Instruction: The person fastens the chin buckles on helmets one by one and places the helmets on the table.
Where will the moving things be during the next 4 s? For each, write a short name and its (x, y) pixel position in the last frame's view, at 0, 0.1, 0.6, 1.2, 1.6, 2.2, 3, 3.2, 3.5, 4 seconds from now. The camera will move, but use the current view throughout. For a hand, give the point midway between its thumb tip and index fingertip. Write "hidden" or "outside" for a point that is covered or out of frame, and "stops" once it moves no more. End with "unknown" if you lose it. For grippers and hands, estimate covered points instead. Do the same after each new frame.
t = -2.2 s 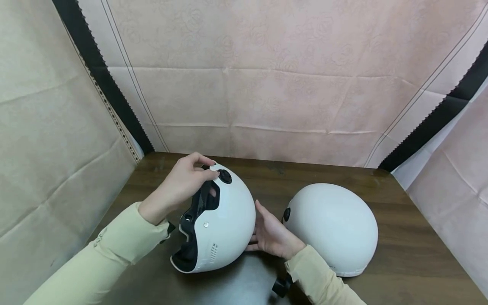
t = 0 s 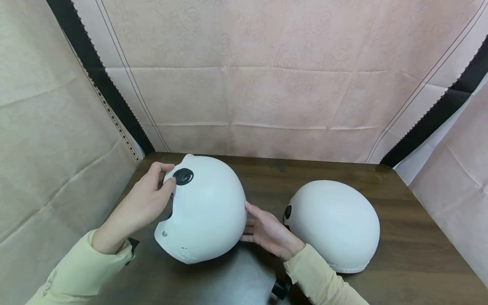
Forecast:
white helmet: (203, 209) (204, 210) (202, 209) (196, 210) (194, 211) (193, 214) (194, 217) stops
left hand: (172, 171) (172, 172) (172, 181) (165, 183) (162, 188) (165, 188) (165, 193) stops
right hand: (239, 203) (239, 203) (238, 205) (240, 205) (239, 206) (235, 207) (230, 209) stops

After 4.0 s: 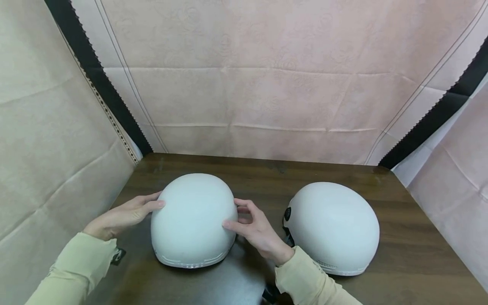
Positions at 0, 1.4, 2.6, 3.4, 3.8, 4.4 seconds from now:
right hand: (227, 211) (224, 209) (285, 200) (382, 203) (381, 216) (370, 217)

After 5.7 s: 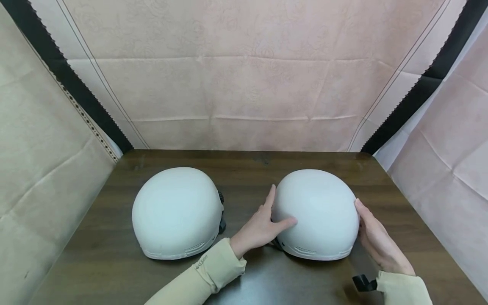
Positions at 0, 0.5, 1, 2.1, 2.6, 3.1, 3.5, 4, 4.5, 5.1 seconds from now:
white helmet: (316, 214) (315, 214) (312, 213) (308, 213) (307, 213) (304, 214) (300, 213) (299, 214) (302, 212) (306, 219)
left hand: (282, 201) (281, 200) (281, 195) (274, 190) (273, 191) (275, 188) (279, 188) (279, 189) (283, 189) (283, 198)
right hand: (350, 199) (348, 200) (352, 199) (349, 196) (347, 202) (344, 203) (338, 201) (337, 204) (337, 202) (329, 199)

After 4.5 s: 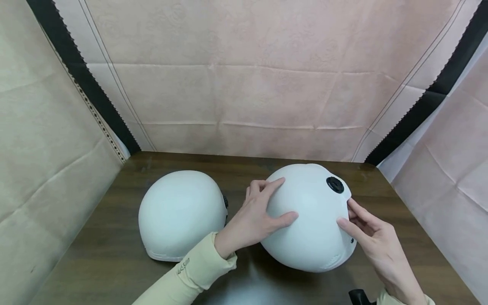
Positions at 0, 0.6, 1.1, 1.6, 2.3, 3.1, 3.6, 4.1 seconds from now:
white helmet: (308, 218) (313, 225) (306, 225) (301, 223) (300, 225) (294, 224) stops
left hand: (289, 194) (289, 204) (284, 199) (270, 196) (266, 192) (304, 204) (280, 194) (293, 203)
right hand: (342, 210) (334, 207) (315, 217) (310, 232) (306, 218) (298, 213) (308, 218) (305, 217)

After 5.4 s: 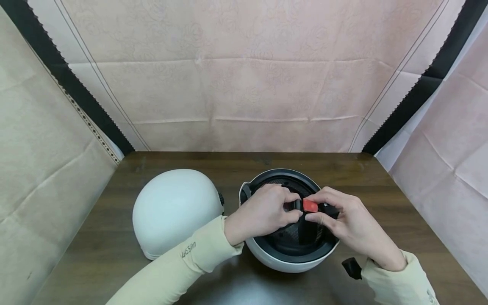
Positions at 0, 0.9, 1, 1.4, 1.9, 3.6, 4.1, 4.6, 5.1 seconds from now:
left hand: (299, 207) (297, 210) (295, 212) (288, 222) (284, 223) (245, 208) (251, 208) stops
right hand: (304, 212) (306, 205) (305, 206) (302, 220) (304, 219) (325, 224) (330, 220) (335, 217) (336, 214)

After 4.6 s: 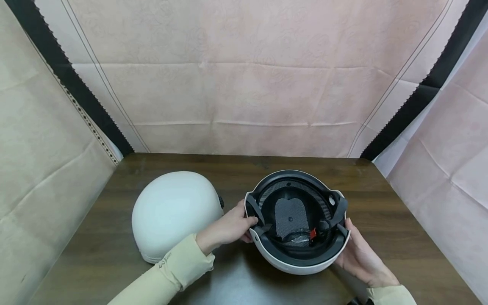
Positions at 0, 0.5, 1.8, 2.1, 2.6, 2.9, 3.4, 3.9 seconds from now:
white helmet: (297, 222) (299, 220) (310, 217) (308, 216) (309, 216) (303, 215) (300, 217) (299, 218)
left hand: (255, 211) (252, 212) (267, 221) (265, 221) (297, 211) (330, 221) (328, 216) (329, 210)
right hand: (335, 221) (336, 218) (348, 210) (346, 215) (343, 212) (339, 213) stops

